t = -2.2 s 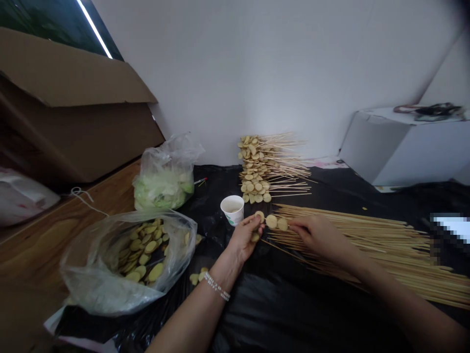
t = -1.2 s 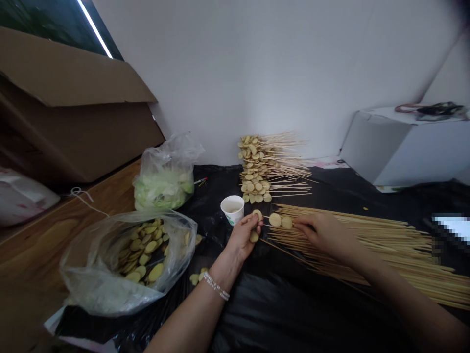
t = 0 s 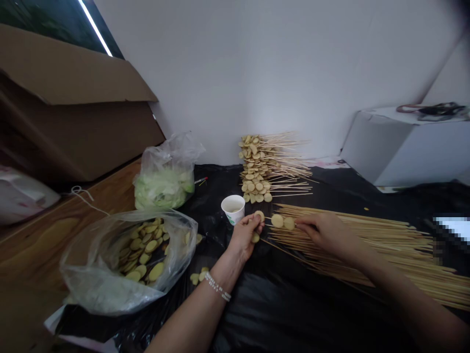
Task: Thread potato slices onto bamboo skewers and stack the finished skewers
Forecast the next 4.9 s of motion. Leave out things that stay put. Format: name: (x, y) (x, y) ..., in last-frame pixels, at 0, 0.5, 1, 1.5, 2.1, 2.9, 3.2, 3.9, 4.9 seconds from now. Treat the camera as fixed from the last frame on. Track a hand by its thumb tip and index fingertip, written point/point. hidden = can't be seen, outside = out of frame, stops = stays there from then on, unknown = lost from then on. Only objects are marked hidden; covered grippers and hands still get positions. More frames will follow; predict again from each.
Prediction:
bamboo skewer with potato slices: (289, 224) (287, 225) (290, 225) (289, 225) (285, 226) (289, 217) (304, 195) (358, 162) (264, 181)
round potato slice: (259, 217) (260, 217) (259, 217) (261, 217) (261, 217) (267, 207) (286, 177) (345, 134) (249, 177)
right hand: (298, 225)/(296, 234) (297, 226)/(298, 237) (298, 225)/(297, 235) (298, 226)/(298, 238) (295, 228)/(294, 239) (297, 218)/(294, 225) (309, 202)/(308, 203) (354, 170)/(351, 167) (274, 181)/(270, 179)

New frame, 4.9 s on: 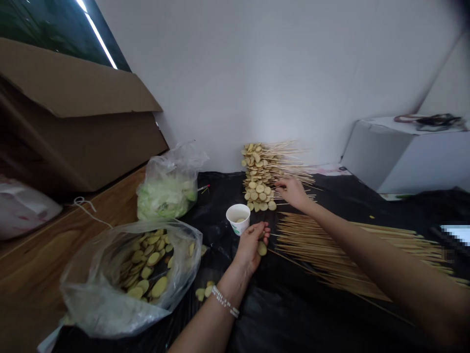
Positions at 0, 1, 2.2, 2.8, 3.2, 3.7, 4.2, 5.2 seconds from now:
small potato slice: hidden (269, 233) (280, 224) (272, 223) stops
right hand: (278, 188)/(274, 187) (279, 240)/(271, 237) (292, 228)/(282, 226) (305, 210)/(298, 207) (311, 219)/(305, 224) (323, 225)/(318, 228) (318, 223)/(313, 225) outside

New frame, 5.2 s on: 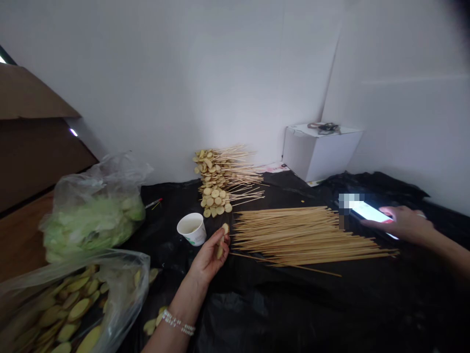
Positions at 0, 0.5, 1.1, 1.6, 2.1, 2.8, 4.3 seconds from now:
bare bamboo skewer: hidden hidden hidden hidden hidden (266, 211) (250, 229)

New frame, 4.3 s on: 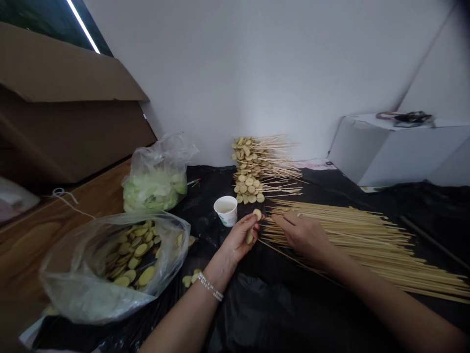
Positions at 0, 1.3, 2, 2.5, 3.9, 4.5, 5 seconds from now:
small potato slice: (257, 214) (259, 215) (260, 216) (257, 215) (264, 220) (262, 218) (259, 216)
left hand: (259, 217)/(257, 215) (261, 219)/(260, 216) (263, 216)/(263, 221) (261, 215)/(262, 221) (269, 220)/(268, 230) (263, 216)/(265, 220) (264, 217)/(264, 220)
right hand: (284, 226)/(273, 220) (285, 228)/(275, 222) (283, 228)/(274, 223) (287, 231)/(278, 229) (283, 228)/(281, 236) (278, 224)/(277, 228) (283, 226)/(280, 232)

